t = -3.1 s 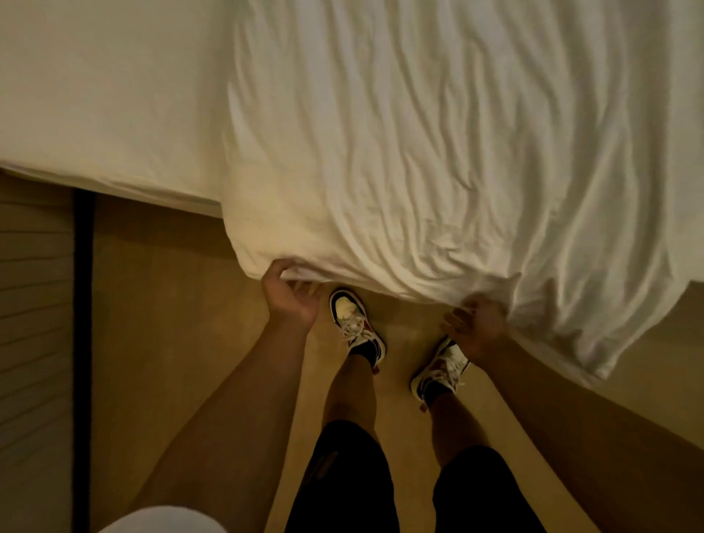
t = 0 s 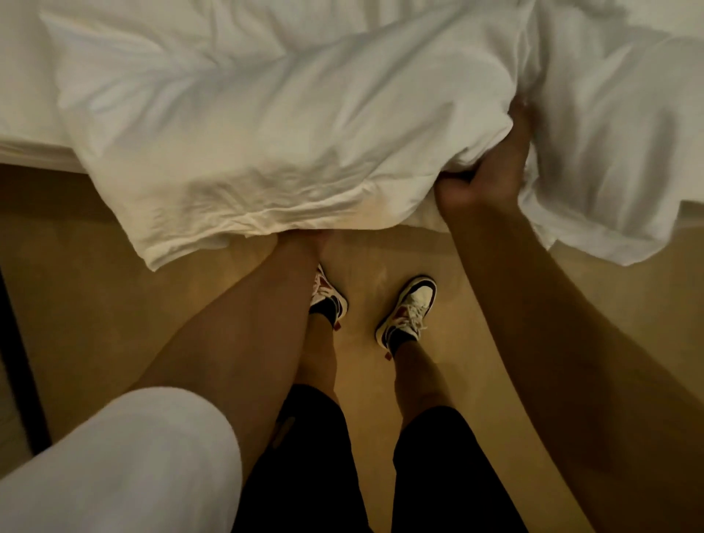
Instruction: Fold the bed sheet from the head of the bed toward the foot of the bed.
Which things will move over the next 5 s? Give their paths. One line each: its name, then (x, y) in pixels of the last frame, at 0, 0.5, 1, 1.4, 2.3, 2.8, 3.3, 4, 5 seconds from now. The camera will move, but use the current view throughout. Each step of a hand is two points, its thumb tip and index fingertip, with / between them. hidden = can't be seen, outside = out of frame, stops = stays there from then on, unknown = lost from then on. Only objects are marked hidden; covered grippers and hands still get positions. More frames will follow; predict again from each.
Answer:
white padded bed sheet: hidden hidden (369, 40) outside hidden hidden hidden hidden hidden

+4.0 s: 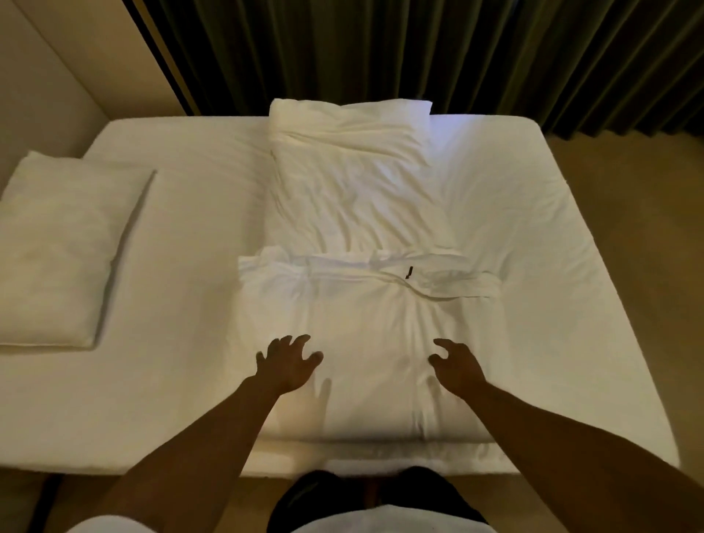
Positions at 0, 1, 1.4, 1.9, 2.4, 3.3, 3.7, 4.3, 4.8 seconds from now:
white padded bed sheet: (363, 269) (403, 246) (405, 248) (391, 255) (358, 260) (335, 271) (336, 291) (360, 290) (352, 284)
left hand: (319, 352)/(306, 336) (462, 258)/(456, 262) (473, 258)/(455, 267) (382, 262)/(365, 273) (295, 265)/(281, 268) (306, 267)/(295, 275) (301, 265)/(290, 266) (330, 335)/(316, 309) (324, 325)/(314, 301)
right hand: (430, 358)/(433, 345) (488, 261)/(489, 269) (492, 277)/(488, 280) (457, 247)/(459, 258) (337, 294)/(338, 277) (360, 283)/(366, 266) (359, 280)/(366, 266) (432, 315)/(444, 296) (406, 323)/(425, 304)

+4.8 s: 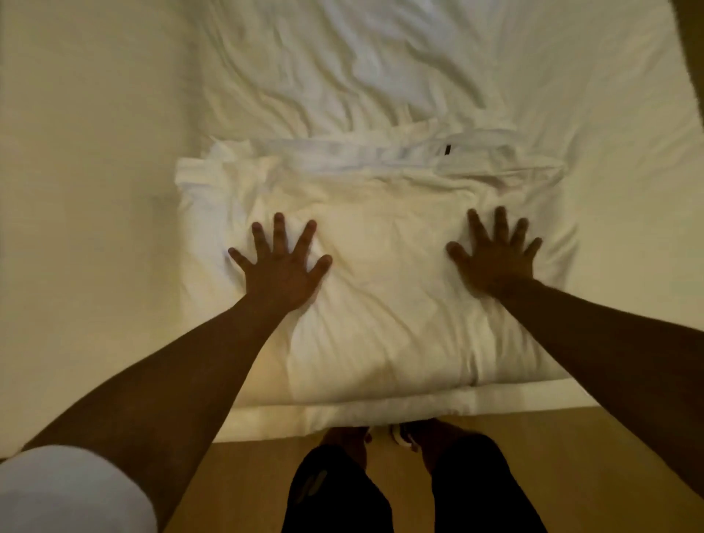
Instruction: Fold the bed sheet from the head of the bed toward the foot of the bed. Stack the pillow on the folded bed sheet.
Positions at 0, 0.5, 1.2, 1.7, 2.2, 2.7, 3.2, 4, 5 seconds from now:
white padded bed sheet: (368, 187) (343, 135) outside outside outside outside outside (360, 27) (314, 394)
left hand: (328, 255)/(308, 218) (300, 153)/(277, 119) outside outside outside outside outside (303, 18)/(321, 23) (146, 341)/(205, 223)
right hand: (451, 244)/(476, 213) (369, 159)/(387, 125) outside outside outside outside outside (389, 25)/(371, 27) (474, 380)/(416, 295)

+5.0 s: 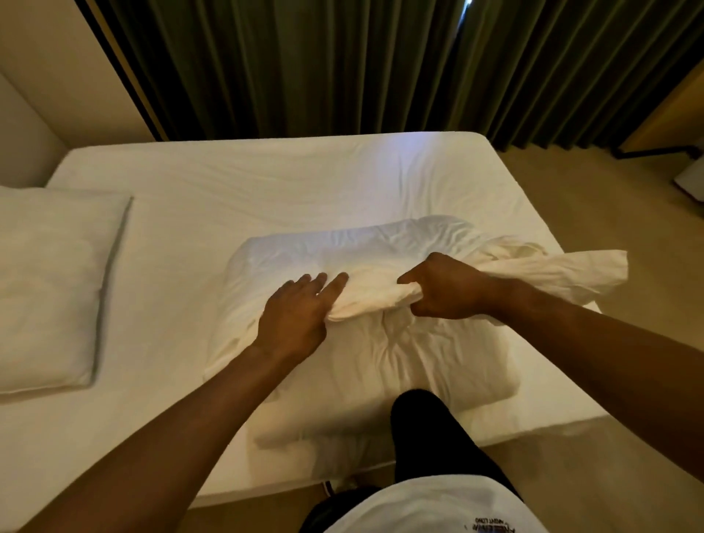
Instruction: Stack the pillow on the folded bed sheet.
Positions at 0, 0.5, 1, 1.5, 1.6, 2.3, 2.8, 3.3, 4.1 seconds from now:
white padded bed sheet: (368, 324) (386, 341) (383, 333) (384, 324) (393, 320) (396, 319) (376, 333) (365, 335) (356, 319)
left hand: (307, 317)/(336, 272) (362, 468)/(362, 442) (343, 411)/(312, 367) (356, 390)/(341, 382) (396, 349)/(382, 349) (472, 341)/(458, 327) (318, 424)/(288, 396) (267, 441)/(252, 449) (105, 472)/(112, 479)
right hand: (414, 305)/(396, 288) (466, 466)/(455, 435) (447, 378)/(438, 352) (486, 386)/(475, 352) (482, 377)/(476, 349) (480, 376)/(473, 345) (397, 414)/(393, 376) (318, 448)/(306, 408) (209, 397)/(205, 372)

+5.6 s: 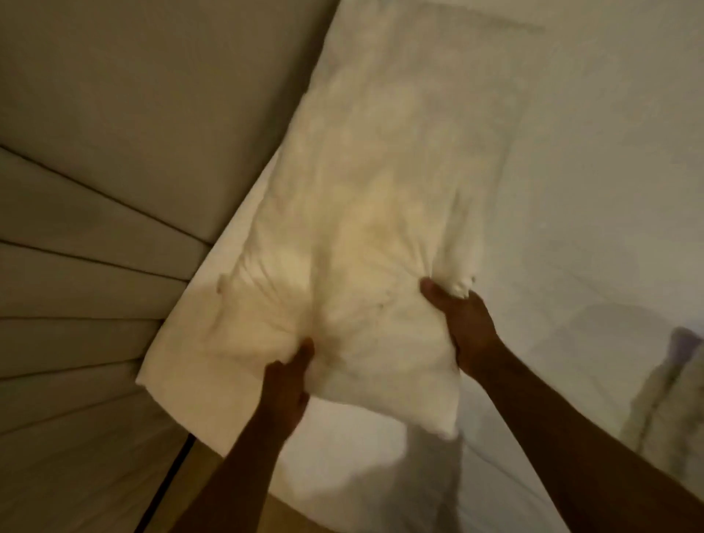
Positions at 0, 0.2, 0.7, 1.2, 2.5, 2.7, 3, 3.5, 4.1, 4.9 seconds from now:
white padded bed sheet: (673, 407) (673, 407) (673, 407) (673, 407) outside outside outside outside (691, 471) (641, 461)
white pillow: (374, 209) (409, 283) (409, 296) (395, 337) outside stops
left hand: (310, 341)/(314, 338) (347, 447)/(341, 443) (328, 239)/(326, 269) (379, 296)/(370, 331) outside outside outside outside outside outside
right hand: (420, 285)/(425, 284) (461, 397)/(461, 389) (520, 280)/(502, 299) (527, 343)/(509, 343) outside outside outside outside outside outside

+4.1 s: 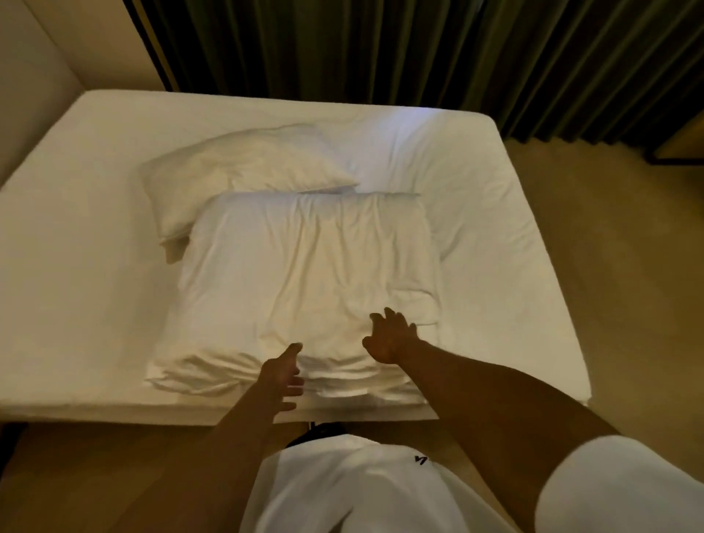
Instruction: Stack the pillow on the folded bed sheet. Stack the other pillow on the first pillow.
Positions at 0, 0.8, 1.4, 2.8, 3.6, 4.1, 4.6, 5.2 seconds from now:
white padded bed sheet: (308, 291) (342, 264) (283, 270) (308, 261) (255, 242) (177, 303) outside outside
left hand: (308, 347)/(307, 374) (330, 332)/(327, 367) (294, 311)/(305, 355) (295, 329)/(300, 366) (217, 327)/(215, 347) (63, 371)/(61, 387) outside outside
right hand: (366, 335)/(376, 312) (382, 293)/(377, 272) (305, 233)/(311, 210) (303, 224)/(308, 213) (298, 160)/(305, 149) (296, 218)/(310, 211) (213, 349)/(238, 335) outside/(39, 283)

